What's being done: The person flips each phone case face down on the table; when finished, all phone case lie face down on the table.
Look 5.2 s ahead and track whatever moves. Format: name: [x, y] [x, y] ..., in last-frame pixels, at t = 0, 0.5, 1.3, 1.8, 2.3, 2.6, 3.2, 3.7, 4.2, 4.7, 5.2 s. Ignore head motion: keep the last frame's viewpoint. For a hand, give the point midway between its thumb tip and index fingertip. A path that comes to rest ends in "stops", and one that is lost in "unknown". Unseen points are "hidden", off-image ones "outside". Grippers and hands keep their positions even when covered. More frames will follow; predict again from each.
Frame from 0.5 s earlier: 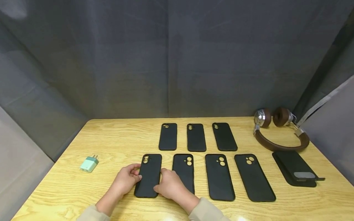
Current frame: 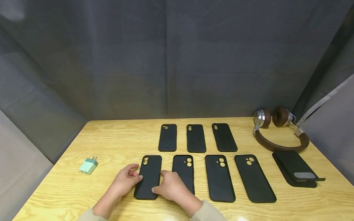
black phone case: [183, 177] [183, 177] [183, 177] [183, 177] [183, 177] [181, 178] [180, 173] [175, 171] [171, 173] stops
left hand: [147, 169] [153, 158] [178, 162] [180, 160] [178, 160] [178, 161] [177, 154] [176, 151] [176, 152] [177, 154] [178, 154]
right hand: [163, 179] [175, 173] [196, 179] [197, 179] [198, 180] [198, 179] [196, 176] [190, 177] [182, 181] [179, 181] [181, 173]

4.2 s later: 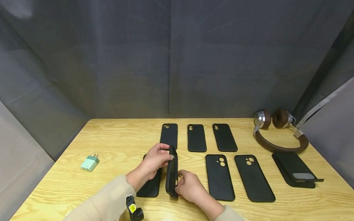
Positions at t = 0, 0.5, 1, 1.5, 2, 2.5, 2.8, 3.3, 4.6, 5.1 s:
black phone case: [172, 171] [171, 173] [173, 174] [173, 174] [176, 173] [178, 168] [180, 168] [182, 173] [179, 175] [179, 175]
left hand: [177, 151] [178, 152] [179, 153] [180, 153] [179, 152] [177, 158] [178, 160] [178, 169] [176, 171] [188, 161]
right hand: [182, 179] [180, 179] [182, 172] [177, 174] [183, 174] [187, 171] [191, 172] [196, 176] [193, 178] [215, 169]

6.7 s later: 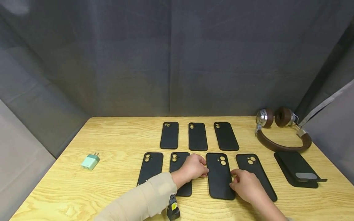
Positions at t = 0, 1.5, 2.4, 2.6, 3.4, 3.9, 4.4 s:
black phone case: [220, 176] [214, 174] [213, 174] [213, 174] [214, 174] [216, 172] [219, 168]
left hand: [212, 166] [213, 155] [215, 155] [215, 155] [216, 155] [214, 155] [215, 169]
right hand: [234, 178] [221, 180] [220, 176] [224, 173] [217, 173] [222, 171] [225, 167]

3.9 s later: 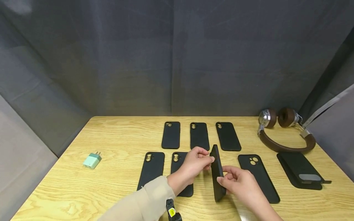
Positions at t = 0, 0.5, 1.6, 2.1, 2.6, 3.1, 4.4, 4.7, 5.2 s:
left hand: [215, 155] [216, 169] [212, 167] [212, 173] [212, 176] [213, 177] [217, 160] [229, 159] [239, 158]
right hand: [223, 172] [227, 167] [233, 169] [232, 175] [231, 177] [230, 177] [240, 169] [250, 168] [268, 166]

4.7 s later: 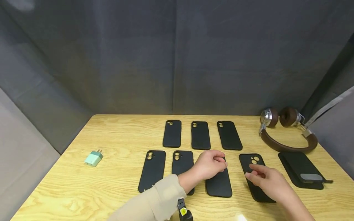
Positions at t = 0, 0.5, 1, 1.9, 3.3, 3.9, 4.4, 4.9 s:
black phone case with diagonal lens holes: [260, 177] [260, 177] [260, 177] [260, 177] [250, 173] [251, 172] stops
left hand: [230, 158] [240, 157] [243, 164] [247, 162] [246, 152] [251, 153] stops
right hand: [251, 167] [269, 166] [273, 174] [272, 176] [257, 175] [255, 173] [263, 164] [260, 167]

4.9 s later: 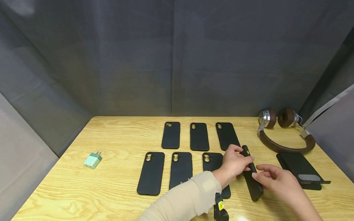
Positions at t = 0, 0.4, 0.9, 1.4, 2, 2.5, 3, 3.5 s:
black phone case with diagonal lens holes: [252, 173] [252, 173] [253, 171] [256, 166] [259, 166] [256, 171] [255, 174] [255, 175]
left hand: [252, 153] [252, 153] [247, 153] [247, 159] [247, 163] [247, 166] [248, 171] [248, 174]
right hand: [258, 168] [257, 170] [260, 167] [265, 162] [273, 164] [271, 173] [269, 176] [268, 177]

